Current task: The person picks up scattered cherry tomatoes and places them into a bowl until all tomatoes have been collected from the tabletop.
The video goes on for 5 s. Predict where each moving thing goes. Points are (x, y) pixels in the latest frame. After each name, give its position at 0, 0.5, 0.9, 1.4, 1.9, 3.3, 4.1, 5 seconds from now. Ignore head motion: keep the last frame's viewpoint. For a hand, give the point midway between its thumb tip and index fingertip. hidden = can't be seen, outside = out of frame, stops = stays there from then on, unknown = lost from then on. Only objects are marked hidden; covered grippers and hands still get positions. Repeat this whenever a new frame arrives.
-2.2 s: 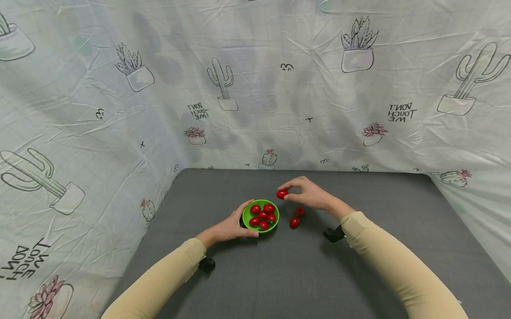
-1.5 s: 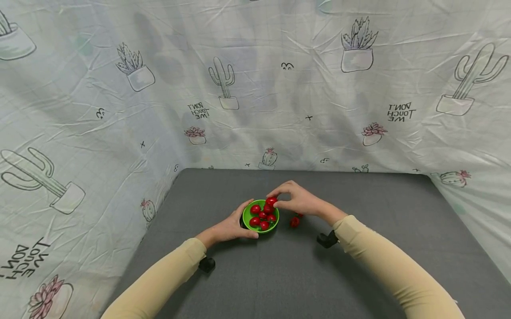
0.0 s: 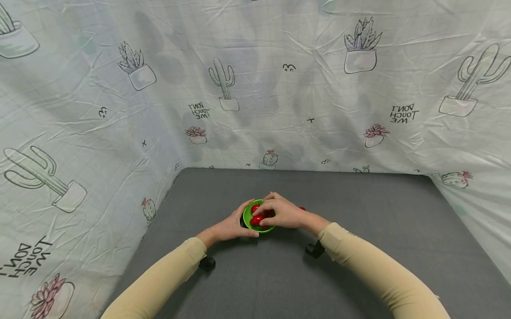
right hand: (254, 221) (257, 215) (265, 208) (280, 200) (292, 200) (298, 211) stops

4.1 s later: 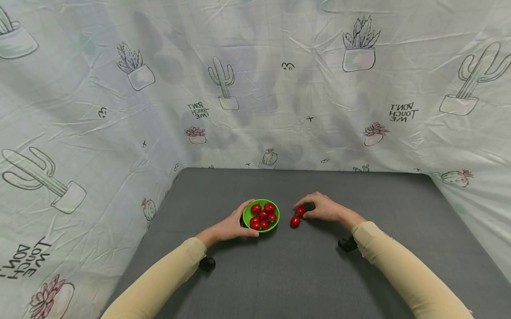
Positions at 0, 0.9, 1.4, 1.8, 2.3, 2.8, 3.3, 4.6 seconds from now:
red cherry tomato: (300, 211) (301, 209) (300, 203) (295, 197) (286, 194) (278, 195) (271, 200) (263, 215)
right hand: (297, 213) (298, 211) (298, 205) (292, 198) (283, 195) (274, 196) (267, 202) (262, 209)

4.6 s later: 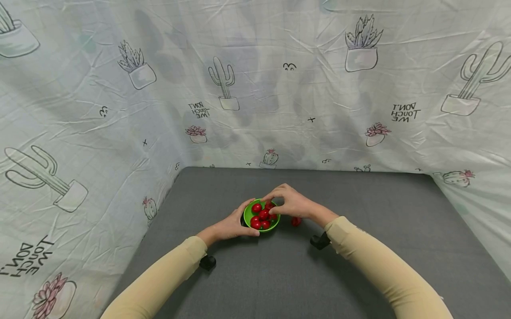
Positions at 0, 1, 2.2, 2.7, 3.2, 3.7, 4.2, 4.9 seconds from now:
right hand: (263, 209) (281, 201) (294, 211) (294, 218) (293, 221) stops

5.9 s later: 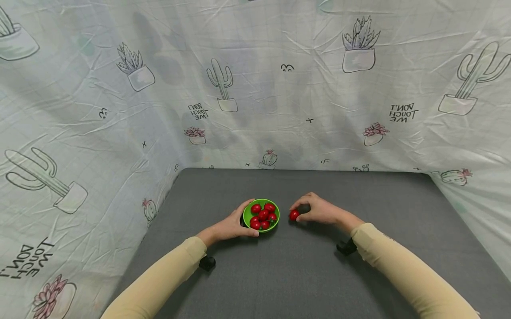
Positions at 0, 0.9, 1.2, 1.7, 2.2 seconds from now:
red cherry tomato: (294, 214) (279, 198) (271, 196) (258, 200) (254, 207)
right hand: (292, 217) (276, 200) (268, 198) (255, 202) (251, 209)

